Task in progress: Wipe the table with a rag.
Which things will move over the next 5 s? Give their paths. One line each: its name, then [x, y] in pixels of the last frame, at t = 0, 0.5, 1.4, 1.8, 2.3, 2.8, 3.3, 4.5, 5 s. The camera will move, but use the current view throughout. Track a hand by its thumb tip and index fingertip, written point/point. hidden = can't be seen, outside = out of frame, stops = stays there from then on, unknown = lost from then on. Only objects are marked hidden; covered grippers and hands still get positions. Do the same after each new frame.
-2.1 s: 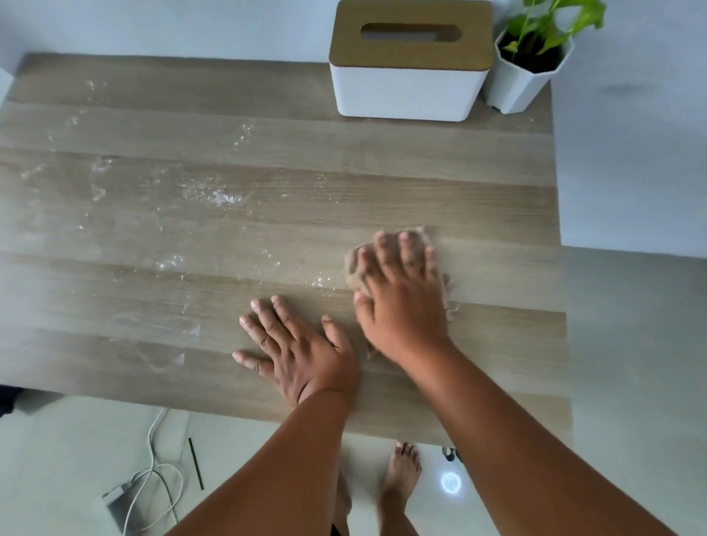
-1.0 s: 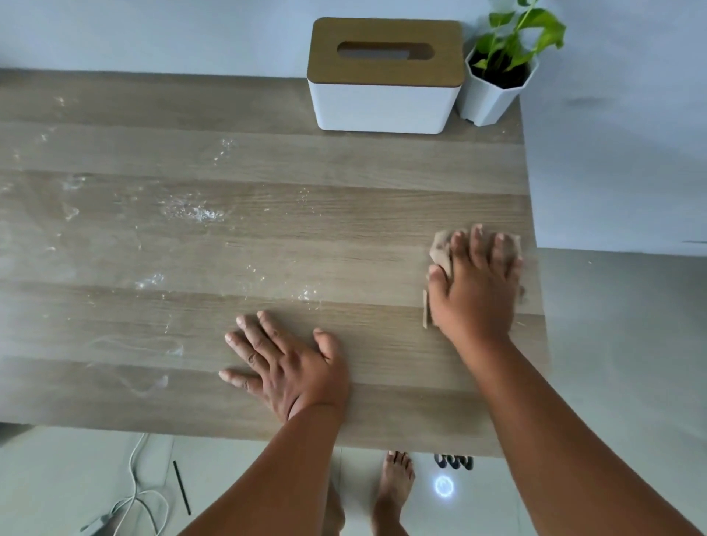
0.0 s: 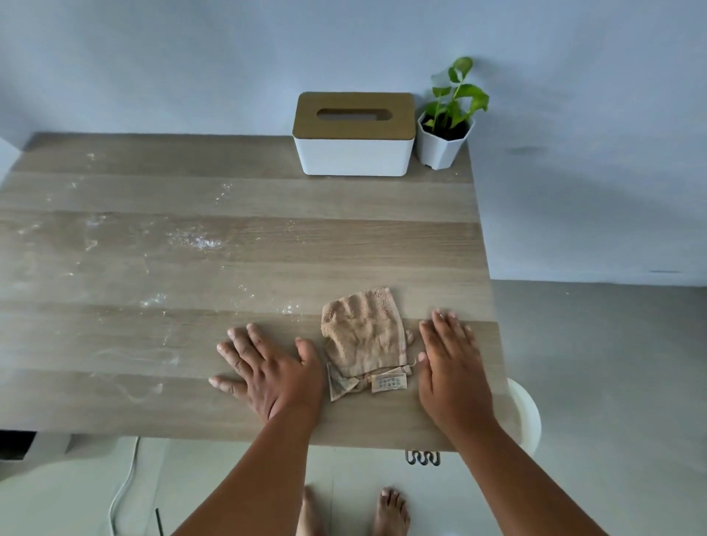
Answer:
beige cloth rag: [366, 340] [369, 340] [295, 357] [256, 304] [253, 349] [299, 282] [284, 229] [266, 248] [270, 329]
left hand: [294, 340]/[243, 327] [395, 320]/[379, 283] [327, 355]/[327, 316] [288, 289]/[276, 259] [275, 348]/[288, 311] [322, 285]/[333, 257] [315, 221]/[312, 196] [296, 240]/[289, 213] [295, 332]/[305, 293]
right hand: [429, 354]/[427, 323] [423, 354]/[424, 322] [366, 290]/[381, 262] [370, 292]/[383, 265] stops

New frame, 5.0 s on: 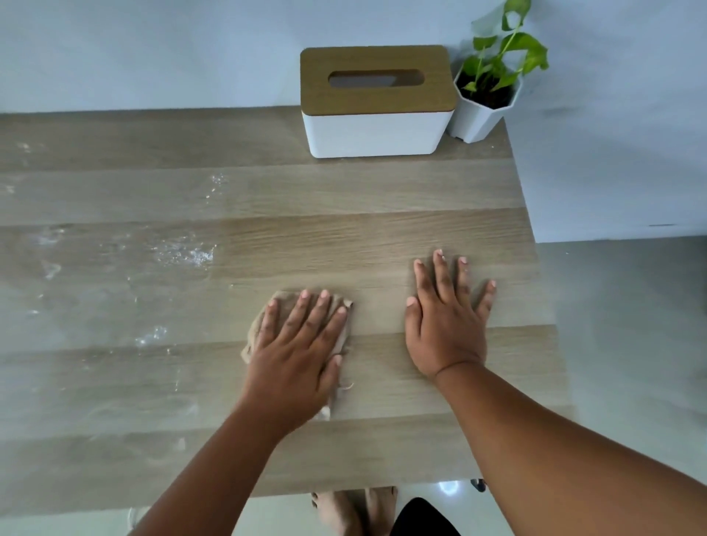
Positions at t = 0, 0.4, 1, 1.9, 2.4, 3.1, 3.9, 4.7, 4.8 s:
beige cloth rag: [296, 350] [308, 265] [323, 410] [101, 455] [141, 465] [143, 407] [134, 442] [155, 440] [128, 421]
left hand: [332, 357]/[336, 309] [348, 259]/[335, 221] [363, 410]/[355, 356] [137, 423]/[104, 382] [183, 458]/[180, 403] [172, 413]/[189, 361] [177, 444]/[180, 388] [185, 460]/[210, 409] [164, 428]/[180, 374]
right hand: [416, 300]/[422, 264] [415, 299]/[423, 262] [410, 303]/[420, 266] [312, 355]/[319, 309] [306, 323]/[324, 283] stops

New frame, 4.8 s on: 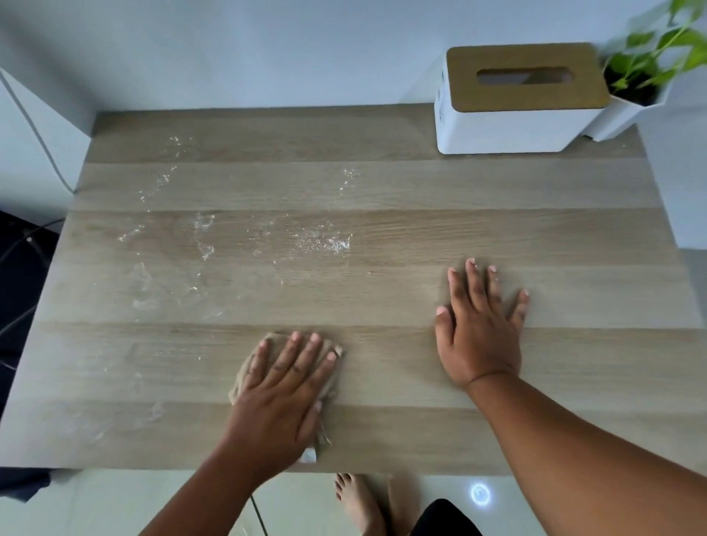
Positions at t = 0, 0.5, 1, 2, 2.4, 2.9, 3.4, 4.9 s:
beige cloth rag: [286, 391] [340, 307] [312, 256] [366, 327] [301, 315] [358, 381] [299, 286] [348, 234]
left hand: [315, 401]/[328, 352] [375, 314]/[381, 273] [346, 245]/[341, 208] [391, 343]/[414, 305] [334, 315]/[329, 274] [392, 394]/[399, 339] [331, 281]/[320, 242] [381, 234]/[382, 198]

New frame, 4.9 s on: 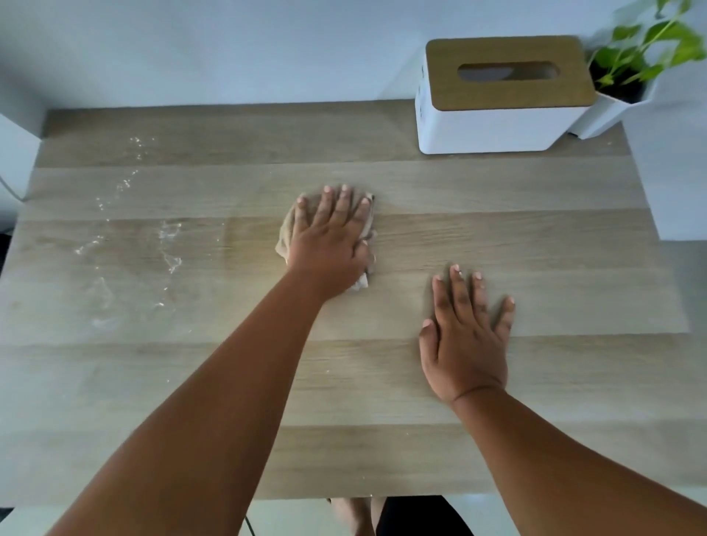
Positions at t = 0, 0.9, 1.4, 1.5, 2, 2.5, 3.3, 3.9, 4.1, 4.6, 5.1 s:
beige cloth rag: [326, 241] [353, 247] [273, 158] [306, 149] [286, 193] [365, 209] [313, 277] [347, 441] [324, 463] [203, 488] [65, 488]
left hand: [361, 241]/[361, 202] [384, 253]/[384, 218] [297, 148]/[288, 122] [332, 145]/[330, 117] [312, 194]/[307, 162] [391, 220]/[400, 187] [348, 285]/[344, 242] [391, 452]/[379, 397] [367, 472]/[358, 418] [243, 479]/[225, 430] [100, 469]/[75, 426]
right hand: [433, 323]/[442, 279] [431, 323]/[442, 279] [431, 325]/[440, 281] [431, 325]/[441, 281] [431, 325]/[442, 280] [430, 324]/[442, 279] [432, 321]/[441, 278] [430, 323]/[439, 288] [411, 351]/[418, 311] [322, 374]/[330, 328] [276, 368]/[300, 319]

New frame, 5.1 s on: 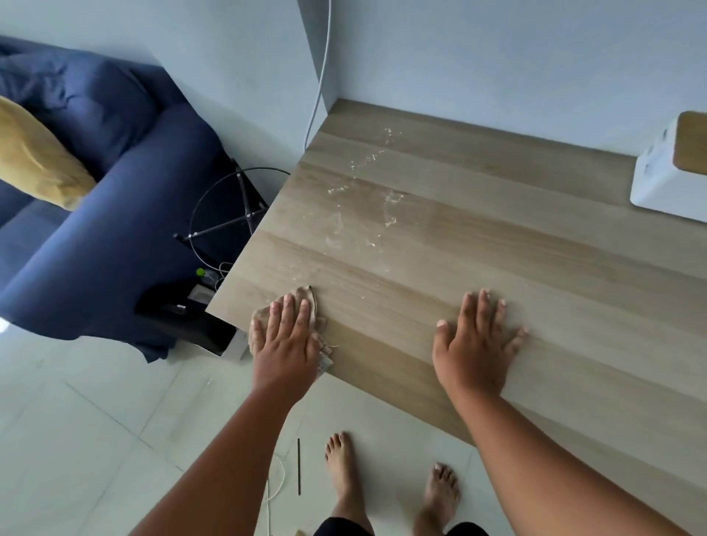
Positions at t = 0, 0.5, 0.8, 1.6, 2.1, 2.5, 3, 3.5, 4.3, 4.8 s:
beige cloth rag: [287, 334] [259, 294] [277, 287] [284, 267] [262, 275] [331, 289] [315, 280] [329, 314] [315, 259] [365, 285]
left hand: [310, 333]/[302, 299] [285, 294]/[278, 261] [307, 286]/[303, 252] [312, 264]/[312, 233] [290, 280]/[292, 247] [359, 299]/[365, 262] [338, 282]/[341, 249] [350, 333]/[369, 296] [333, 269]/[355, 244] [383, 304]/[413, 280]

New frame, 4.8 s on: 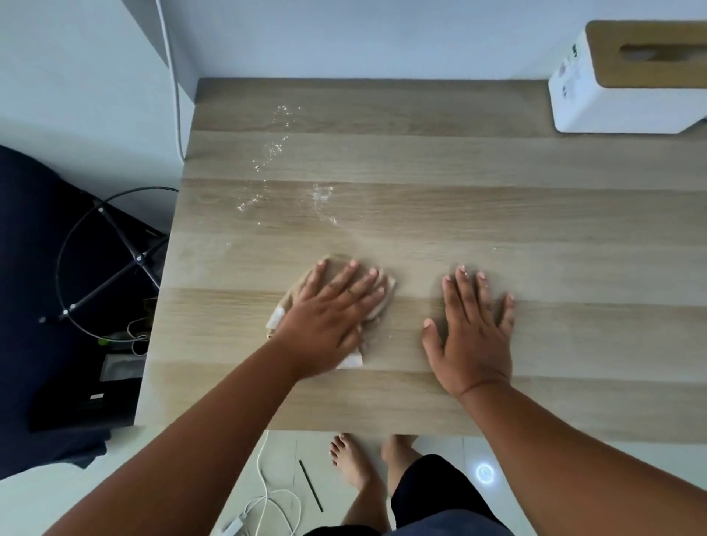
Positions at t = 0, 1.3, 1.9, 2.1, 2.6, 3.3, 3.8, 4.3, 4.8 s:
beige cloth rag: [329, 313] [357, 329] [295, 292] [305, 243] [292, 251] [260, 271] [246, 257] [244, 205] [253, 176]
left hand: [358, 327]/[381, 287] [387, 342]/[403, 296] [324, 285]/[309, 244] [334, 236]/[316, 196] [315, 262]/[334, 221] [290, 279]/[301, 235] [276, 265]/[279, 221] [274, 205]/[270, 169] [279, 169]/[275, 130]
right hand: [432, 321]/[453, 278] [445, 307]/[448, 276] [417, 252]/[426, 225] stops

